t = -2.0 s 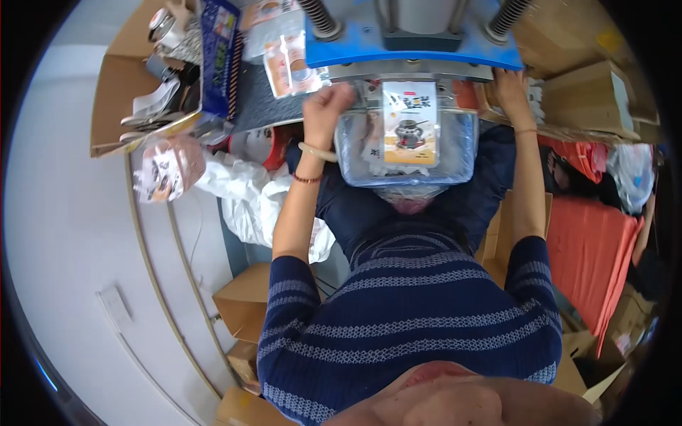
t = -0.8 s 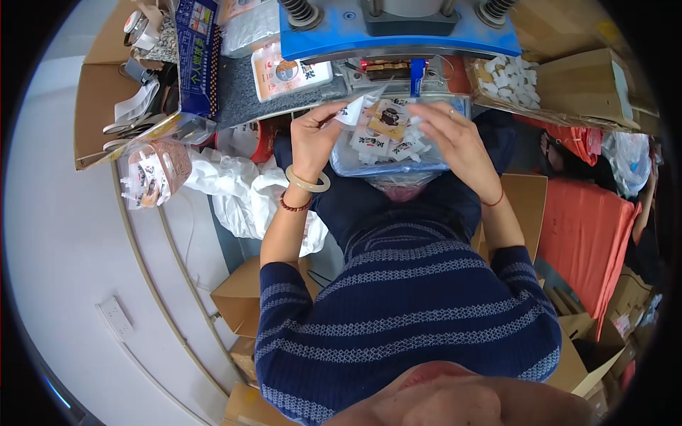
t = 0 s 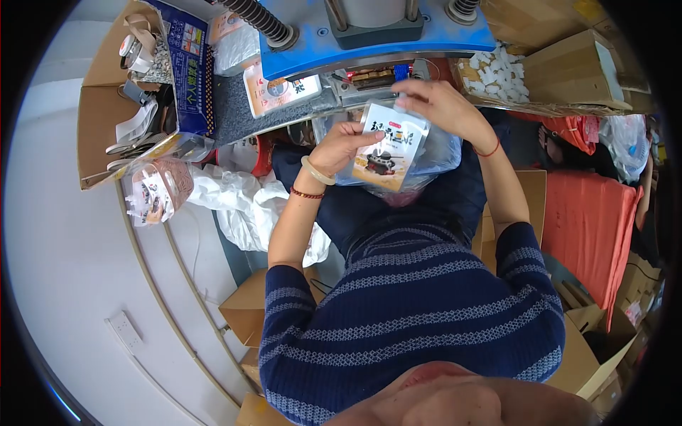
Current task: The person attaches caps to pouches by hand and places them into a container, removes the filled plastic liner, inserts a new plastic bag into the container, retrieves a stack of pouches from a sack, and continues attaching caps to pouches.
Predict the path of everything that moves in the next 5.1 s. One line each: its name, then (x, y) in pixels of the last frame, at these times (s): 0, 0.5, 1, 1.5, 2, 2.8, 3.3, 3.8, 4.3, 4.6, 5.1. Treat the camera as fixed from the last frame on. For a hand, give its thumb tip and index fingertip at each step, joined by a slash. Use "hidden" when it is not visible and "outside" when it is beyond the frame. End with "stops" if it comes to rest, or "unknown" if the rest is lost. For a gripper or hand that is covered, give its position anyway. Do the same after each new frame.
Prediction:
printed white and orange pouch: (388, 147) (382, 130) (378, 126) (371, 125) (387, 115) (382, 109) hidden hidden hidden hidden hidden
printed white and orange pouch: hidden hidden hidden hidden (282, 87) (280, 105) (335, 111) (386, 146) (383, 109) (383, 109) hidden
printed white and orange pouch: hidden hidden hidden hidden hidden hidden (284, 102) (284, 102) (284, 102) (293, 119) (370, 148)
white plastic spout cap: (402, 103) (396, 90) (391, 98) (384, 108) (382, 93) (378, 72) hidden hidden hidden hidden hidden
white plastic spout cap: hidden hidden hidden hidden (474, 85) (397, 115) (372, 122) (391, 91) (380, 72) (380, 72) hidden
white plastic spout cap: hidden hidden hidden hidden hidden hidden hidden hidden (470, 73) (438, 99) (382, 117)
left hand: (381, 135)/(389, 132) (379, 128)/(380, 125) (366, 119)/(375, 117) (374, 130)/(373, 127) (378, 93)/(384, 93) (290, 111)/(291, 98) (328, 123)/(326, 111) (378, 126)/(385, 122) (315, 97)/(300, 88) (293, 132)/(298, 115) (366, 150)/(370, 149)
right hand: (401, 104)/(397, 95) (403, 91)/(401, 80) (383, 142)/(376, 132) (396, 108)/(392, 96) (479, 78)/(483, 74) (401, 122)/(400, 110) (382, 131)/(378, 117) (412, 89)/(414, 75) (470, 76)/(472, 68) (441, 104)/(441, 90) (385, 119)/(383, 105)

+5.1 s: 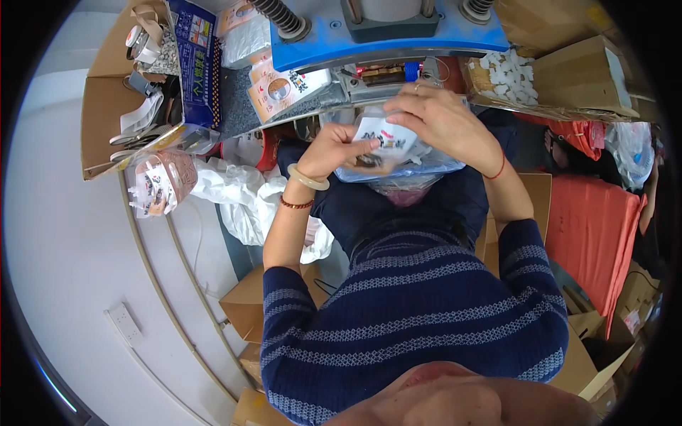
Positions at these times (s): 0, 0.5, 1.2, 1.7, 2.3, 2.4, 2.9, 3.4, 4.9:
printed white and orange pouch: (379, 144) (395, 111) (392, 110) hidden hidden hidden hidden hidden hidden
printed white and orange pouch: (288, 91) (288, 91) (301, 111) (378, 137) (396, 109) (395, 101) (395, 101) hidden hidden
printed white and orange pouch: hidden hidden hidden (302, 89) (302, 89) (302, 89) (323, 101) (377, 126) hidden
printed white and orange pouch: hidden hidden hidden hidden hidden hidden hidden (295, 82) (361, 112)
white plastic spout cap: (392, 113) (391, 95) (389, 72) hidden hidden hidden hidden hidden hidden
white plastic spout cap: hidden hidden (413, 115) (393, 106) hidden hidden hidden hidden hidden
white plastic spout cap: hidden hidden hidden hidden (480, 70) (482, 63) (458, 97) (393, 109) hidden
left hand: (374, 146)/(378, 145) (378, 106)/(381, 103) (305, 121)/(309, 106) (374, 142)/(373, 142) (379, 106)/(381, 108) (329, 94)/(319, 84) (315, 120)/(314, 109) (371, 137)/(368, 133) (355, 126)/(356, 114)
right hand: (395, 116)/(393, 101) (475, 61)/(475, 55) (420, 125)/(414, 108) (401, 109)/(400, 96) (483, 74)/(486, 62) (479, 68)/(481, 56) (459, 102)/(454, 88) (404, 112)/(403, 98) (393, 100)/(389, 85)

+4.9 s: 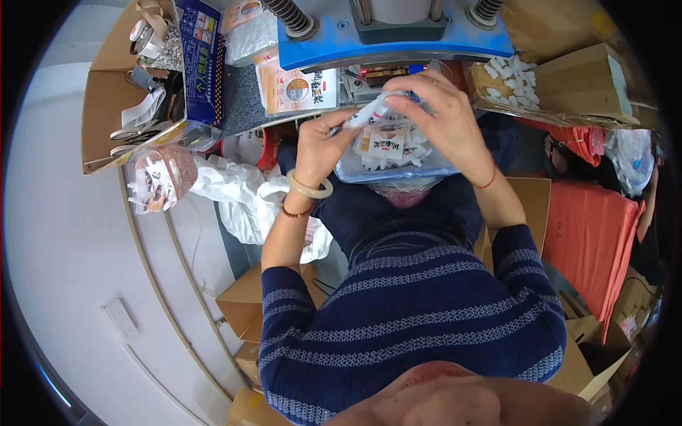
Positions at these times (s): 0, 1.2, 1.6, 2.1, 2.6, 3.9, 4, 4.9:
printed white and orange pouch: (365, 113) (399, 115) hidden hidden hidden hidden hidden hidden
printed white and orange pouch: (302, 89) (342, 115) (379, 157) (398, 113) (396, 107) hidden hidden hidden
printed white and orange pouch: hidden hidden (299, 81) (299, 81) (305, 99) (403, 118) (401, 112) hidden
printed white and orange pouch: hidden hidden hidden hidden hidden (296, 78) (296, 78) (373, 123)
left hand: (359, 127)/(360, 115) (333, 124)/(334, 111) (381, 152)/(383, 153) (379, 103)/(383, 103) (303, 118)/(310, 100) (388, 99)/(395, 99) (380, 108)/(384, 109) (369, 137)/(368, 134)
right hand: (398, 102)/(395, 87) (414, 128)/(411, 116) (403, 119)/(400, 107) (489, 62)/(490, 58) (467, 101)/(465, 85) (487, 70)/(487, 62) (483, 61)/(479, 50) (402, 107)/(401, 92)

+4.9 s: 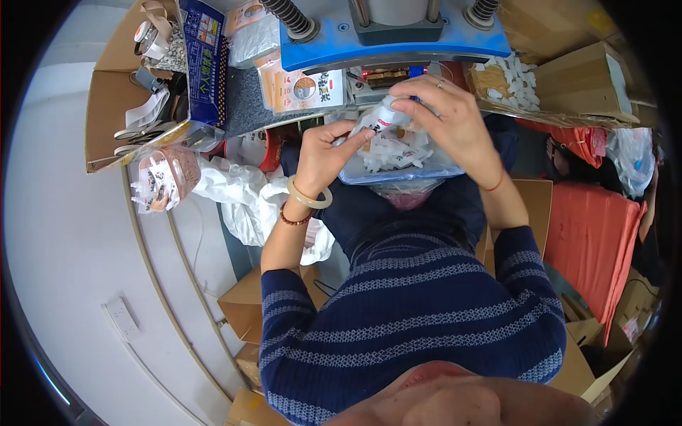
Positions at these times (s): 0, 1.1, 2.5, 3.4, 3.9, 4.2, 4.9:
printed white and orange pouch: (373, 124) (399, 116) hidden hidden hidden hidden hidden
printed white and orange pouch: (308, 89) (327, 105) (398, 110) hidden hidden hidden hidden
printed white and orange pouch: hidden hidden (309, 106) (402, 116) (400, 111) (400, 111) hidden
printed white and orange pouch: hidden hidden hidden (298, 80) (313, 103) (340, 113) (402, 116)
left hand: (369, 137)/(368, 134) (313, 123)/(315, 109) (306, 122)/(311, 107) (385, 98)/(390, 99) (326, 121)/(324, 100) (329, 125)/(331, 115) (389, 97)/(394, 101)
right hand: (402, 107)/(400, 92) (424, 125)/(423, 113) (475, 97)/(478, 86) (499, 70)/(504, 67) (504, 74)/(508, 64) (418, 131)/(415, 119) (500, 80)/(508, 83)

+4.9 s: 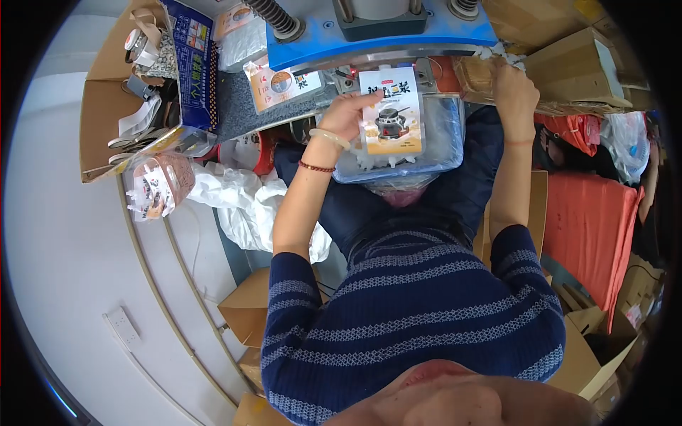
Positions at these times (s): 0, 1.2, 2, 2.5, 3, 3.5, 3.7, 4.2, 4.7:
printed white and orange pouch: (286, 82) (373, 149) (384, 113) (384, 113) hidden hidden hidden hidden hidden
printed white and orange pouch: hidden (284, 78) (274, 86) (301, 107) (301, 94) hidden hidden hidden hidden
white plastic spout cap: hidden (391, 112) (388, 92) (386, 80) hidden hidden hidden hidden hidden
left hand: (378, 92)/(383, 97) (370, 146)/(375, 140) (322, 102)/(298, 77) (299, 122)/(303, 106) (282, 111)/(279, 96) (257, 26)/(241, 5) (259, 35)/(241, 12) (382, 155)/(380, 137) (386, 153)/(388, 146)
right hand: (489, 71)/(497, 74) (392, 121)/(391, 104) (476, 49)/(478, 45) (484, 62)/(482, 51) (475, 70)/(480, 61) (481, 50)/(486, 39) (487, 57)/(489, 50) (382, 112)/(380, 104) (410, 131)/(411, 127)

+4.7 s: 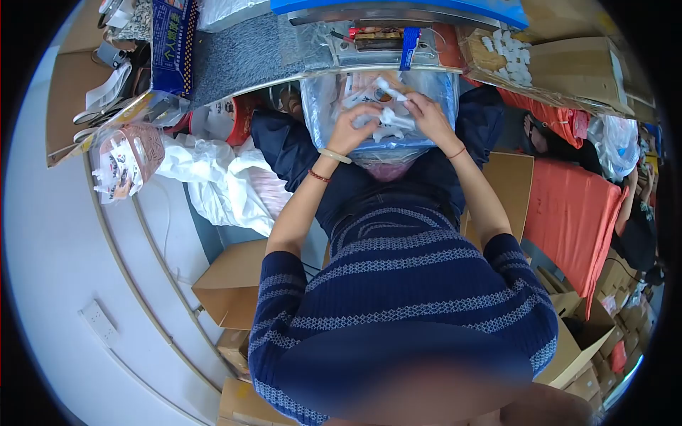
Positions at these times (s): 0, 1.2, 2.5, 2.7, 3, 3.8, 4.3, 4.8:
bunch of capped pouches: (360, 115) (249, 59) (243, 53) stops
capped printed pouch: (393, 92) (386, 118) hidden hidden hidden hidden hidden hidden
clear plastic liner bag: (382, 113) (382, 113) (389, 119) (401, 127) (428, 147) (434, 153) (395, 121) (395, 115)
left hand: (379, 124)/(381, 116) (214, 57)/(207, 59) (315, 92)/(301, 85) (288, 111)/(280, 108) (251, 134)/(244, 134) (328, 159)/(347, 122) (398, 127)/(405, 126) (370, 80)/(388, 87)
right hand: (406, 102)/(407, 98) (398, 113)/(399, 113) (451, 94)/(453, 91) (488, 114)/(486, 110) (556, 160)/(556, 153) (485, 131)/(477, 145) (424, 113)/(423, 107) (394, 133)/(389, 128)

